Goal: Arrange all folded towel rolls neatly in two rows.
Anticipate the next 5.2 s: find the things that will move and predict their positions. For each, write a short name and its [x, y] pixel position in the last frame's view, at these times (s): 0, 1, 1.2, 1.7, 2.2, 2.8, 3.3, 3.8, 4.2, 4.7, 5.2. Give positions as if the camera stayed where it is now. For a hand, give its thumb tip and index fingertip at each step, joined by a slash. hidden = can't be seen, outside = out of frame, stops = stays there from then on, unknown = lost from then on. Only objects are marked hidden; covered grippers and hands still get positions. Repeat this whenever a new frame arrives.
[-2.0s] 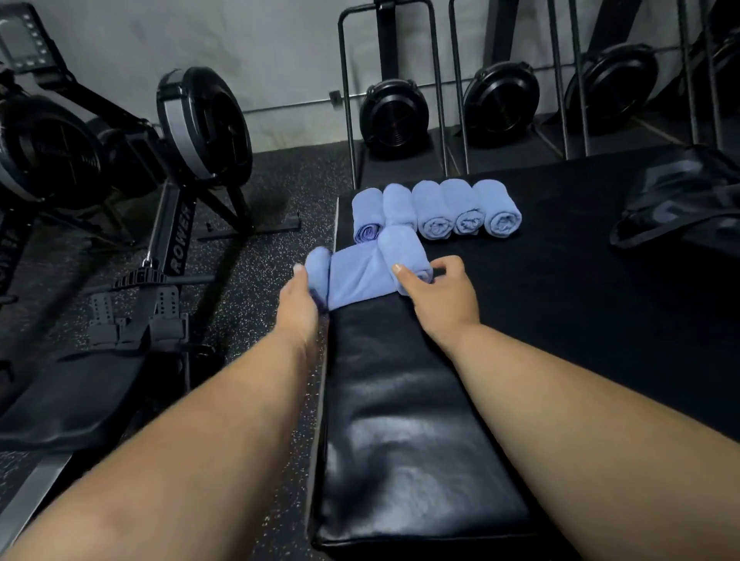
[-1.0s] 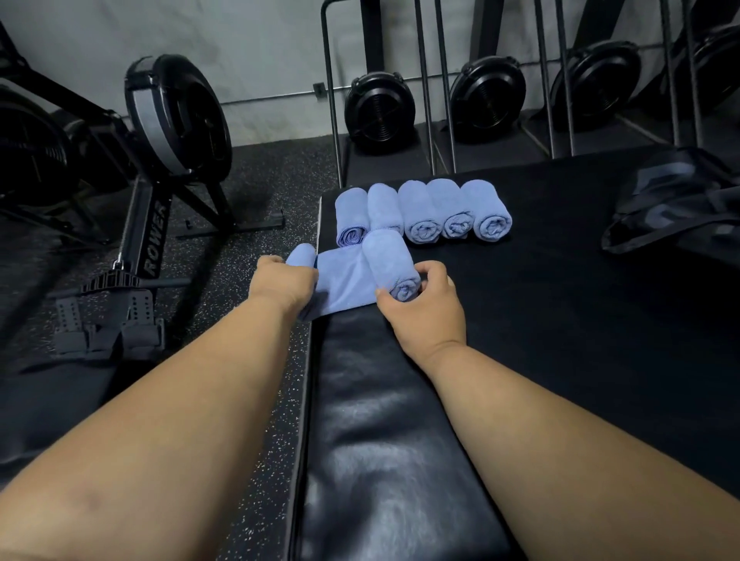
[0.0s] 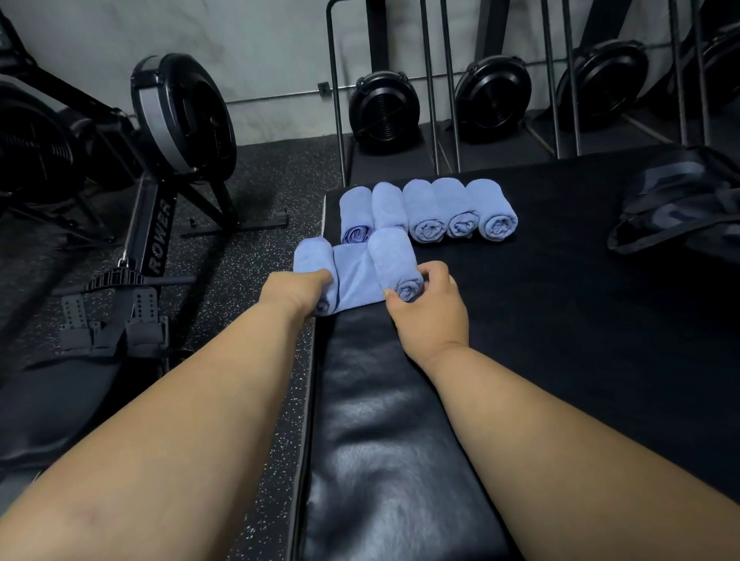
loosely rolled blue towel: [324, 274] [378, 255] [362, 259] [353, 258] [371, 244] [364, 257] [363, 286] [369, 271] [343, 258] [355, 250] [369, 270]
short rolled blue towel: [395, 264] [431, 255] [419, 258] [405, 258] [416, 262] [413, 261] [422, 260] [418, 261] stops
left hand: [330, 281]/[314, 293] [387, 262]/[390, 273] [369, 265]/[371, 279] [369, 275]/[331, 250] [382, 265]/[388, 266] [371, 260]/[345, 262] [331, 256]/[361, 263] [369, 245]/[357, 266] [343, 250]/[337, 259] [349, 238]/[340, 248] [361, 258]/[349, 272]
right hand: [390, 290]/[415, 275] [415, 287]/[434, 286] [417, 289]/[433, 285] [424, 289]/[428, 280] [424, 287]/[429, 266] [414, 273]/[433, 272] [431, 273]/[441, 265] [424, 275]/[435, 266] [417, 278]/[429, 269] stops

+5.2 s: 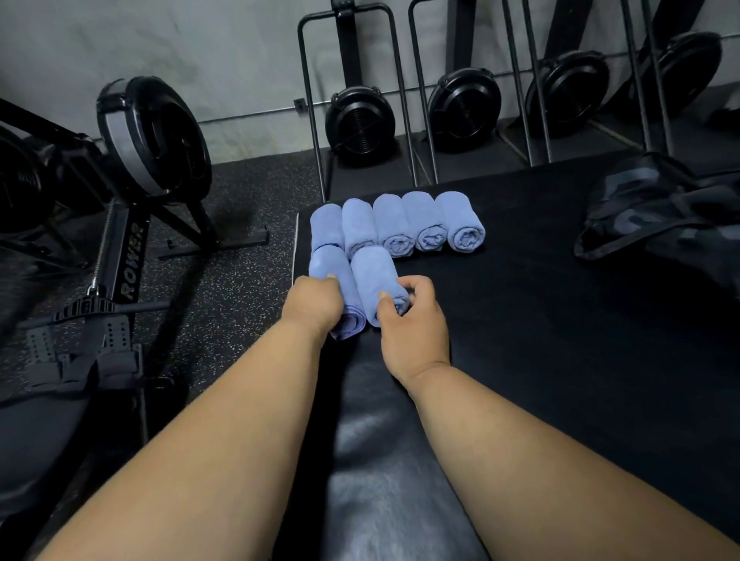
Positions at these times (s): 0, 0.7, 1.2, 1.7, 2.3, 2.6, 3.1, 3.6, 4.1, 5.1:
left hand: [329, 278]/[319, 293] [332, 271]/[330, 277] [295, 315]/[291, 328] [128, 491]/[127, 484] unknown
right hand: [383, 294]/[396, 286] [379, 292]/[391, 281] [383, 298]/[402, 288] [322, 403]/[346, 390] unknown

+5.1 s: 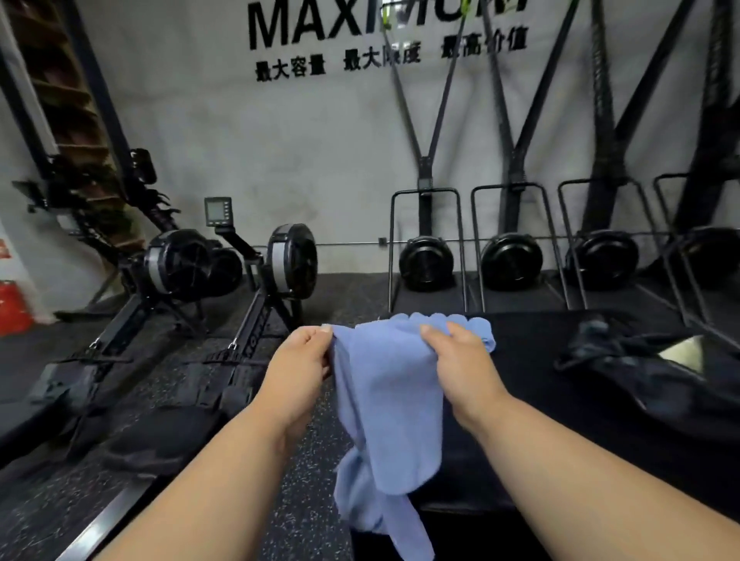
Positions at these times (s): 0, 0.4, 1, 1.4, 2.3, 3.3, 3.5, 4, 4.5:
blue microfiber towel: [388, 411] [450, 323] [465, 359] [451, 377] [452, 419] [454, 422] [452, 421] [464, 421] [468, 422]
left hand: [328, 329]/[344, 346] [374, 257]/[373, 277] [377, 257]/[384, 273] [394, 301]/[392, 308] [408, 419]/[404, 406] [400, 443]/[381, 442] [402, 441]/[389, 456] [411, 446]/[404, 457] [439, 454]/[426, 461]
right hand: [421, 328]/[414, 343] [513, 275]/[500, 288] [531, 274]/[537, 296] [494, 313]/[494, 322] [504, 420]/[502, 406] [505, 470]/[507, 470] [494, 470]/[513, 469] [532, 448]/[540, 463] [533, 461]/[531, 463]

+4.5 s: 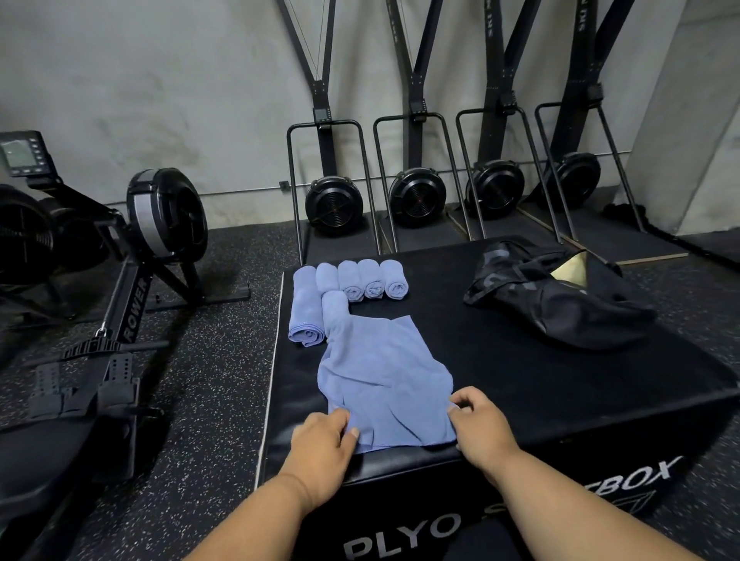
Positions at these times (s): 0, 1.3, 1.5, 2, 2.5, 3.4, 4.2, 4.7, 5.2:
blue microfiber towel: [384, 382] [382, 389] [381, 389] stops
left hand: [355, 424]/[342, 435] [329, 443]/[318, 452] [307, 440]/[302, 434] [297, 443]/[285, 456] [294, 432]/[293, 453] [299, 444]/[290, 467] [298, 444]/[290, 467] [299, 445]/[291, 466] [294, 441]/[286, 466]
right hand: [451, 408]/[449, 411] [456, 406]/[455, 415] [455, 408]/[457, 417] [444, 420]/[450, 418] [450, 414]/[453, 425] [454, 428]/[461, 434] [438, 400]/[455, 410] [451, 431]/[466, 433] [460, 424]/[469, 427]

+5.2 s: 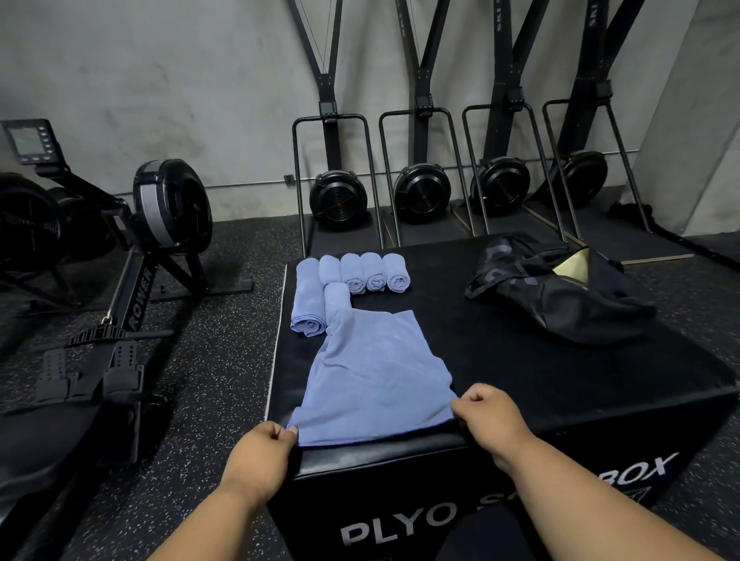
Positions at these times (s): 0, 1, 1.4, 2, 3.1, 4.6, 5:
blue microfiber towel: [375, 379] [373, 334] [361, 285] [385, 399] [386, 385] [290, 430] [292, 421]
left hand: [294, 426]/[286, 450] [268, 218]/[279, 211] [279, 305]/[287, 297] [304, 460]/[310, 450] [388, 417]/[371, 395] [264, 363]/[263, 336] [254, 350]/[253, 323]
right hand: [458, 413]/[466, 416] [450, 213]/[447, 198] [459, 290]/[453, 285] [473, 424]/[469, 425] [389, 410]/[402, 396] [373, 505]/[368, 425] [411, 416]/[398, 417]

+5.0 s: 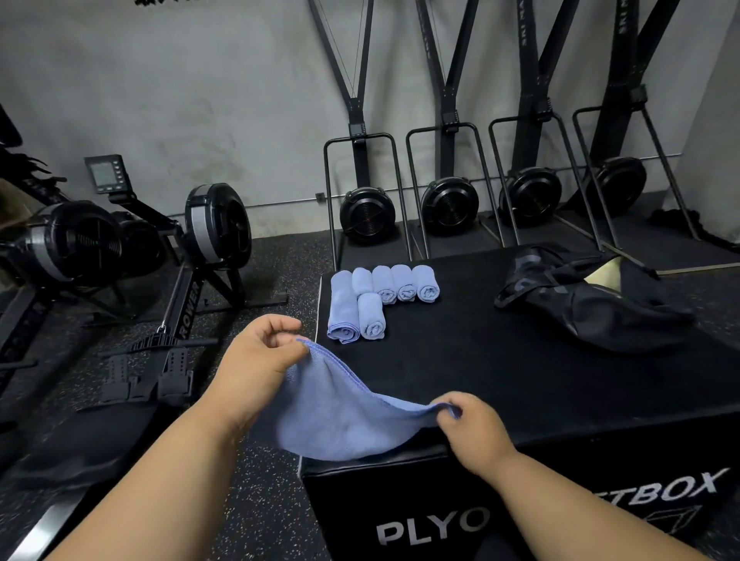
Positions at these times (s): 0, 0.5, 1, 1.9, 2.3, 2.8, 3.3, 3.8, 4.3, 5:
blue microfiber towel: [335, 414] [401, 317] [390, 383] [372, 404] [370, 413] [372, 414] [391, 427] [387, 429] [394, 413] [412, 381]
left hand: [305, 348]/[303, 325] [350, 241]/[350, 224] [312, 350]/[309, 339] [296, 396]/[294, 385] [295, 402]/[289, 393] [297, 418]/[279, 402] [313, 429]/[301, 423] [310, 445]/[314, 429] [321, 434]/[316, 404] [371, 452]/[377, 423]
right hand: [443, 416]/[431, 416] [492, 286]/[485, 292] [475, 338]/[493, 356] [444, 356]/[446, 335] [436, 369]/[445, 350] [467, 402]/[454, 367] [484, 411]/[473, 388] [465, 405]/[484, 415] [470, 374]/[477, 374] [407, 452]/[410, 430]

